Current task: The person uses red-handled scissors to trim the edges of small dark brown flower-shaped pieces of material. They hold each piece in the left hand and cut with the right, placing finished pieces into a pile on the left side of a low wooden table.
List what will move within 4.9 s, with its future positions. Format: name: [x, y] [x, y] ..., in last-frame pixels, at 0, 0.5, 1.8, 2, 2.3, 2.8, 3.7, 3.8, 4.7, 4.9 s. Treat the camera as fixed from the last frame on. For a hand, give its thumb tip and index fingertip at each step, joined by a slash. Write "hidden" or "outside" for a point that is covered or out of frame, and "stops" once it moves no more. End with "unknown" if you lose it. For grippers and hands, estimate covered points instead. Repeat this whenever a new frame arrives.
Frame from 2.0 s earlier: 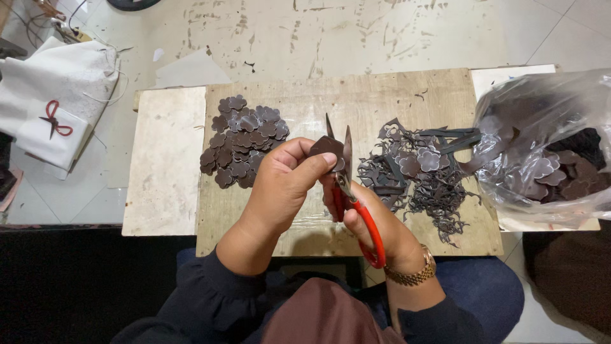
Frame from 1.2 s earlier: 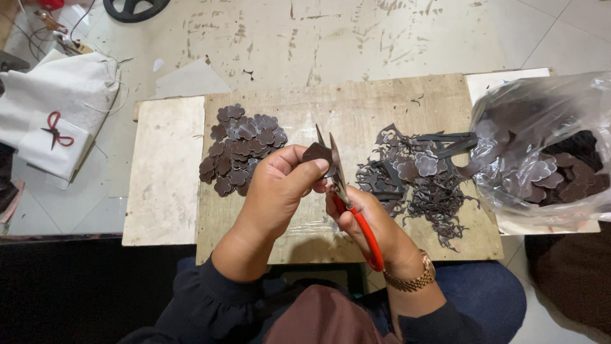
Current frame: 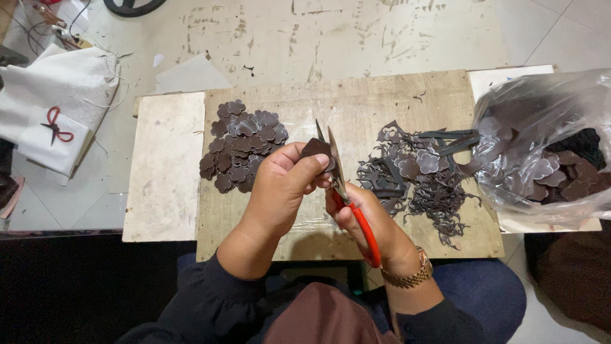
dark brown flower-shaped piece: [318, 153] [324, 159] [317, 151] [313, 151] [314, 152] [314, 152] [304, 148] [304, 147] [312, 140] [312, 140]
left hand: [320, 158]/[325, 159] [325, 161]/[327, 163] [317, 152]/[320, 153] [313, 151]/[316, 154] [314, 152]/[317, 154] [313, 152]/[316, 155] [305, 147]/[308, 152] [305, 146]/[308, 151] [313, 142]/[320, 148] [313, 140]/[321, 145]
right hand: [344, 214]/[330, 210] [356, 213]/[331, 216] [338, 198]/[332, 209] [338, 199]/[334, 212] [341, 204]/[331, 209] [338, 199]/[334, 213] [335, 201]/[336, 214] [336, 200]/[338, 213] [342, 193]/[339, 209] [340, 195]/[338, 208]

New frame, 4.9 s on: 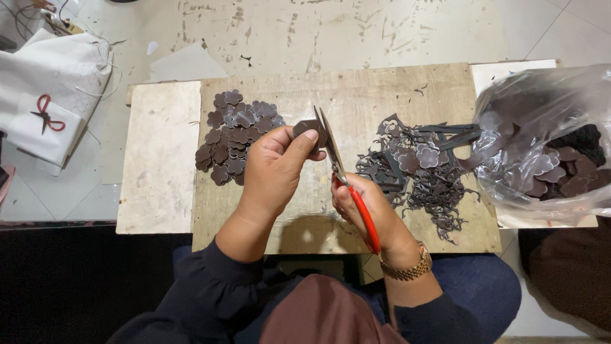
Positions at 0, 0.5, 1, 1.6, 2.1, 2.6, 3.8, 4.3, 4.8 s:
left hand: [312, 132]/[319, 138] [315, 137]/[319, 141] [319, 140]/[321, 147] [314, 140]/[317, 143] [316, 144]/[317, 147] [318, 146]/[320, 147] [315, 146]/[322, 147] [312, 147]/[316, 148] [311, 145]/[312, 152]
right hand: [338, 189]/[336, 202] [339, 195]/[329, 201] [336, 192]/[330, 199] [335, 192]/[336, 200] [339, 201]/[331, 202] [339, 198]/[336, 203] [342, 203]/[326, 205] [347, 203]/[328, 206] [343, 200]/[337, 209]

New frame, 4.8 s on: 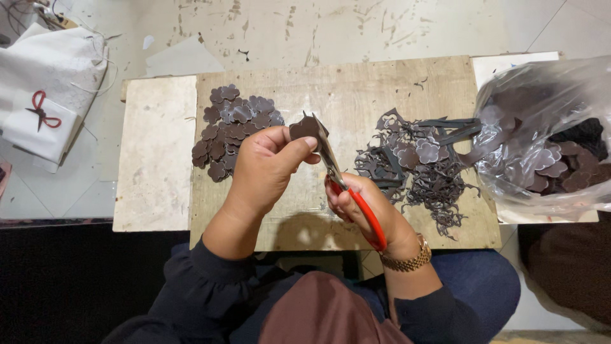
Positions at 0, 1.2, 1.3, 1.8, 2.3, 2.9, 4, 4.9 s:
dark brown flower-shaped piece: [305, 130] [310, 139] [311, 138] [313, 138] [316, 138] [317, 140] [319, 146] [312, 142]
left hand: [309, 141]/[310, 148] [313, 149]/[319, 152] [315, 149]/[317, 157] [317, 148]/[322, 154] [315, 145]/[316, 142] [317, 146]/[318, 144] [319, 144]/[320, 143] [313, 140]/[316, 140]
right hand: [341, 196]/[336, 206] [338, 204]/[324, 202] [338, 201]/[322, 199] [339, 200]/[331, 200] [344, 206]/[324, 194] [348, 197]/[329, 202] [343, 197]/[325, 195] [336, 188]/[336, 200]

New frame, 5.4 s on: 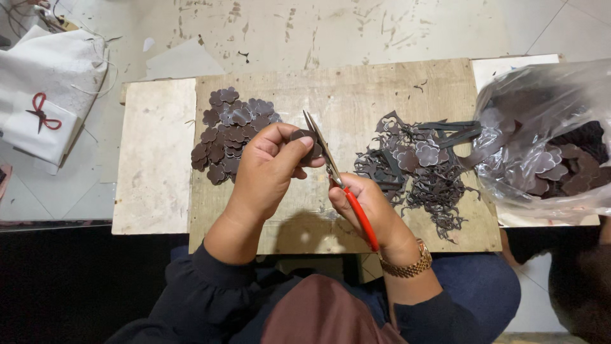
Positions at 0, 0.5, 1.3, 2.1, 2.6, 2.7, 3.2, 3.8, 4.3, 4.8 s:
dark brown flower-shaped piece: [305, 144] [302, 145] [297, 131] [307, 135] [311, 135] [311, 136] [310, 131] [308, 133] [310, 139] [308, 139]
right hand: [333, 191]/[337, 204] [333, 195]/[335, 208] [338, 185]/[339, 201] [335, 200]/[329, 205] [332, 202]/[333, 203] [331, 206]/[332, 203] [335, 190]/[339, 201] [341, 195]/[342, 205] [349, 204]/[335, 209] [345, 202]/[336, 209]

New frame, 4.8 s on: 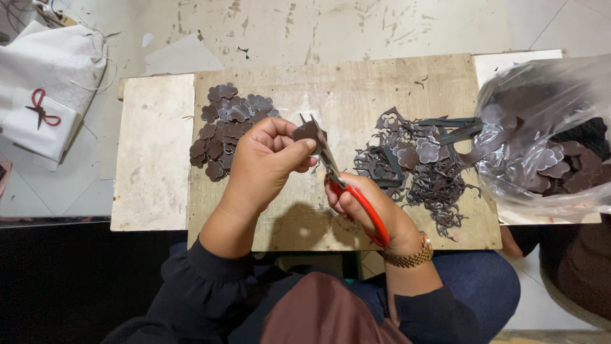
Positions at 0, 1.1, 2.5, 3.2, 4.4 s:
red-handled large scissors: [339, 181] [354, 205] [330, 215] [340, 221] [345, 216]
dark brown flower-shaped piece: [307, 136] [333, 155] [317, 165] [320, 163] [324, 176]
left hand: [307, 142]/[301, 135] [334, 161]/[333, 159] [315, 173]/[317, 166] [316, 171]/[316, 166] [325, 180]/[327, 177]
right hand: [345, 199]/[336, 206] [361, 239]/[322, 206] [336, 254]/[319, 233] [341, 257]/[326, 234] [352, 234]/[324, 218]

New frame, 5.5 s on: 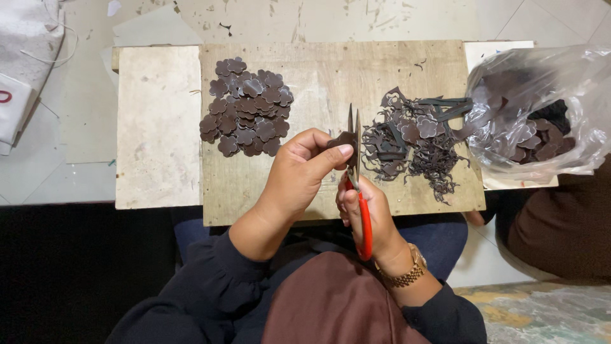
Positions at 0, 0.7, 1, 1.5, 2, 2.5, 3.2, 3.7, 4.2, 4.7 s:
dark brown flower-shaped piece: [342, 146] [334, 145] [331, 144] [330, 145] [325, 142] [318, 140] [324, 144] [328, 142] stops
left hand: [344, 149]/[339, 154] [337, 148]/[332, 152] [328, 144]/[328, 146] [330, 144]/[328, 148] [325, 142]/[325, 141] [317, 138]/[322, 141] [324, 142]/[325, 148] [327, 142]/[333, 143] [333, 144]/[336, 150] [332, 144]/[333, 151]
right hand: [351, 193]/[340, 198] [353, 186]/[342, 207] [353, 189]/[344, 208] [352, 191]/[342, 207] [352, 192]/[347, 210] [358, 196]/[339, 212] [353, 200]/[339, 212] [354, 199]/[342, 212] [352, 195]/[339, 210] [354, 196]/[345, 213]

